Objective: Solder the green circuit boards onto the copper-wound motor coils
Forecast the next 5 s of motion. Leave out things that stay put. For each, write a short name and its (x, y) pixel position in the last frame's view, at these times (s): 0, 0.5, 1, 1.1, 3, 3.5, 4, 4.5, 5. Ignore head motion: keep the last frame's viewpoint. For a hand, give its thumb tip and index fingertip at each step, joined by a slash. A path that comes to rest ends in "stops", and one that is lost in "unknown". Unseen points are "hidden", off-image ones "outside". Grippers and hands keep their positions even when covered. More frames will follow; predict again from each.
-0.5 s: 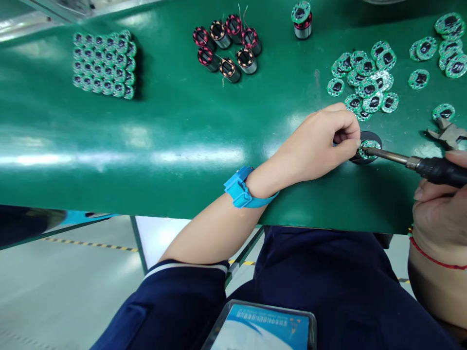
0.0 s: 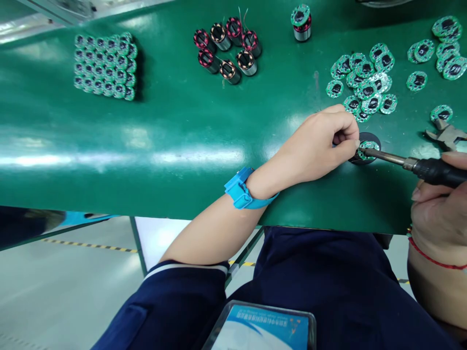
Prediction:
soldering iron: (433, 171) (433, 157) (389, 157) (390, 157) (435, 173) (430, 172) (418, 163) (408, 155) (418, 155)
round green circuit board: (369, 151) (368, 151) (364, 154) (364, 154) (364, 154) (364, 154) (364, 154) (369, 154) (380, 154)
copper-wound motor coil: (347, 146) (347, 146) (345, 154) (345, 154) hidden hidden hidden (347, 150) (356, 154)
left hand: (349, 142)/(350, 153) (349, 142)/(351, 152) (348, 165)/(349, 160) (348, 165)/(350, 162) (346, 146)/(346, 157) (345, 145)/(346, 158) (346, 146)/(346, 157) (350, 149)/(352, 156) (356, 169)/(373, 150)
right hand: outside/(440, 161) (379, 168)/(398, 124) (357, 165)/(364, 129) (357, 165)/(363, 128) outside/(449, 154) outside/(438, 157) unknown

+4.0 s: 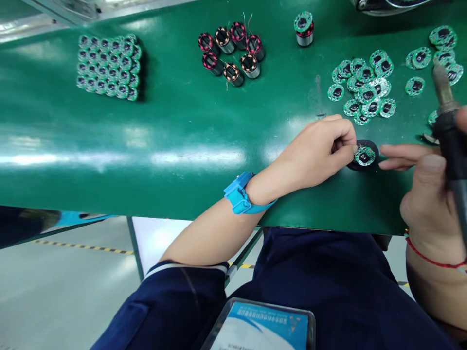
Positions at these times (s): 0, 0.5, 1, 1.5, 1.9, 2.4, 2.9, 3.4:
soldering iron: (416, 165) (406, 157) (416, 157) (431, 159) (436, 168) (405, 167) (446, 165) outside
round green circuit board: (364, 156) (369, 155) (379, 156) (385, 157) (388, 162) (375, 158) (307, 69) hidden
copper-wound motor coil: hidden (347, 151) (357, 156) (348, 147) (369, 151) (365, 157) (300, 69) hidden
left hand: (347, 148)/(347, 158) (350, 151)/(352, 158) (356, 170)/(373, 152) (371, 166)/(362, 156) (389, 154)/(391, 147) (374, 147)/(392, 151) (309, 74)/(309, 67) (321, 44)/outside

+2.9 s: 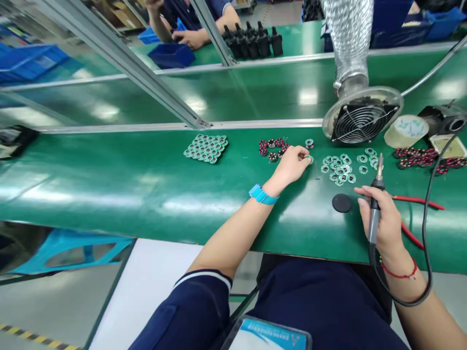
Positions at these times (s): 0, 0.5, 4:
soldering iron: (376, 204) (424, 176) hidden
copper-wound motor coil: (273, 157) (273, 157) (313, 183)
left hand: (310, 161)/(310, 157) (315, 149)/(308, 132) (310, 189)/(311, 186)
right hand: (359, 205)/(362, 189) (407, 157)/(409, 146) unknown

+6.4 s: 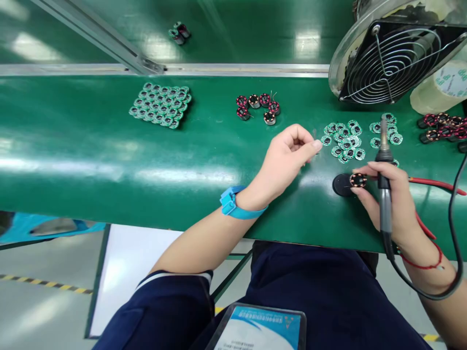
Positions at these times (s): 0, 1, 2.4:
soldering iron: (384, 182) (384, 183) (365, 183)
copper-wound motor coil: (358, 181) (343, 182) (336, 183)
left hand: (324, 145)/(311, 149) (357, 173)/(353, 163) (337, 180)/(339, 186)
right hand: (352, 192)/(365, 167) (351, 191)/(367, 167) (343, 192)/(348, 165)

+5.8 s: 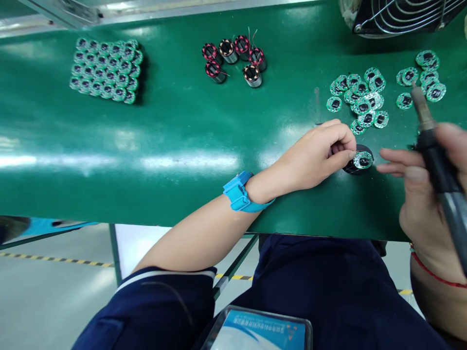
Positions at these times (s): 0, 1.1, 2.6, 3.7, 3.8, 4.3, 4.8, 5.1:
soldering iron: (440, 170) (391, 187) hidden hidden (399, 163) (390, 161) (402, 175) (405, 175)
left hand: (349, 153)/(350, 161) (352, 160)/(353, 165) (346, 155)/(346, 162) (345, 153)/(346, 162) (345, 154)/(347, 161) (341, 171)/(344, 167) (357, 164)/(357, 167) (352, 161)/(354, 166)
right hand: (393, 172)/(416, 130) (367, 184)/(371, 156) unknown

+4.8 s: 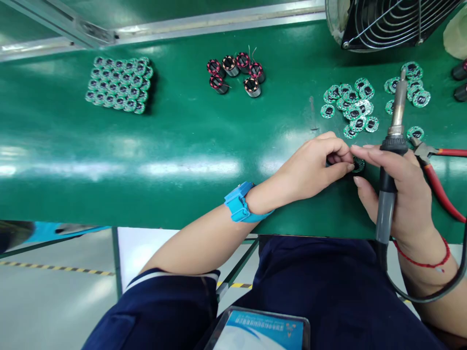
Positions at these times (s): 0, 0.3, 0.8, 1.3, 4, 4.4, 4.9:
soldering iron: (390, 175) (393, 175) (419, 170) (420, 174) (411, 183) (394, 173) (379, 165)
left hand: (350, 166)/(350, 169) (345, 163)/(347, 168) (337, 161)/(341, 168) stops
right hand: (355, 182)/(361, 150) (361, 179)/(362, 153) (393, 179)/(421, 142) (386, 181)/(410, 144) (435, 186)/(419, 164) unknown

